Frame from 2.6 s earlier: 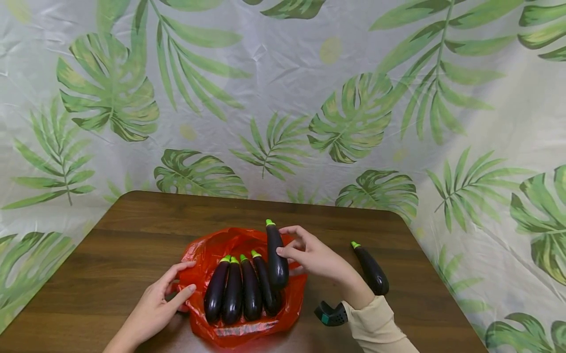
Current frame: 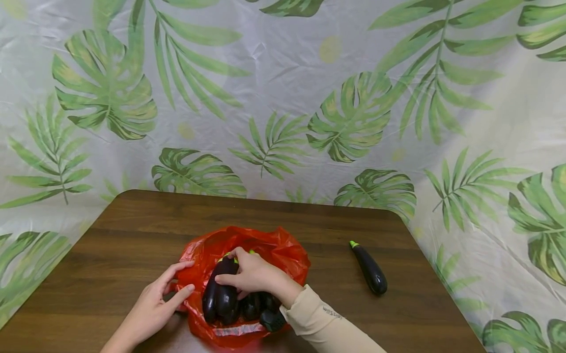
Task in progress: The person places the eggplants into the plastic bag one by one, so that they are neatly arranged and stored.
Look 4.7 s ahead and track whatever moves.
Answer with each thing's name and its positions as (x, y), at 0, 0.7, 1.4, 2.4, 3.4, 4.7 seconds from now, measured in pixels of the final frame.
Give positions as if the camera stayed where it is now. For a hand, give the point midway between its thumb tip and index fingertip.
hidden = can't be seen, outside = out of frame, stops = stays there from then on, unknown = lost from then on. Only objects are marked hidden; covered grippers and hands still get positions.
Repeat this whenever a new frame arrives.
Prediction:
right hand: (227, 268) (226, 268) (233, 260) (270, 239) (334, 230) (371, 244)

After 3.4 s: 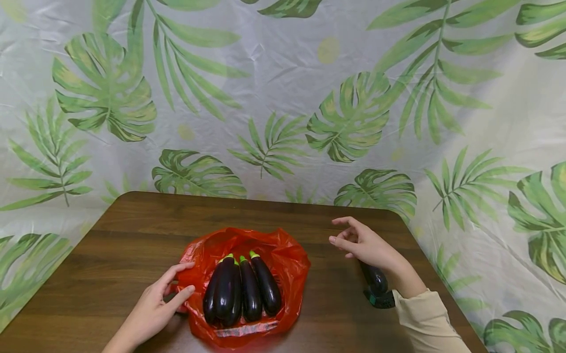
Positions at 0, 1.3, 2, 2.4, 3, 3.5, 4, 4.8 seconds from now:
dark purple eggplant: (371, 271) (371, 271) (371, 271) (371, 271) (368, 268) (367, 267) (363, 260) (352, 251)
right hand: (333, 230) (371, 244) (377, 252) (376, 257) (374, 261) (372, 260) (367, 254) (354, 243)

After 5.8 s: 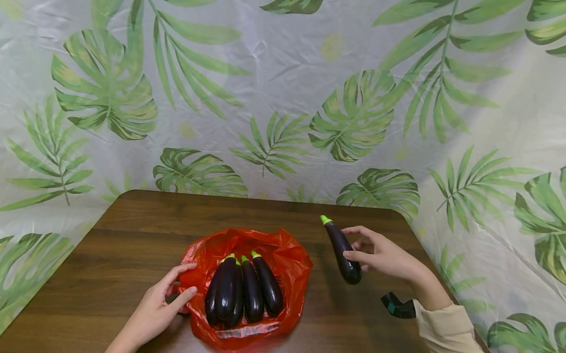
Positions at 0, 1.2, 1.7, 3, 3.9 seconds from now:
dark purple eggplant: (342, 251) (319, 261) (302, 265) (258, 275) (262, 279)
right hand: (346, 242) (323, 251) (306, 255) (260, 264) (262, 267)

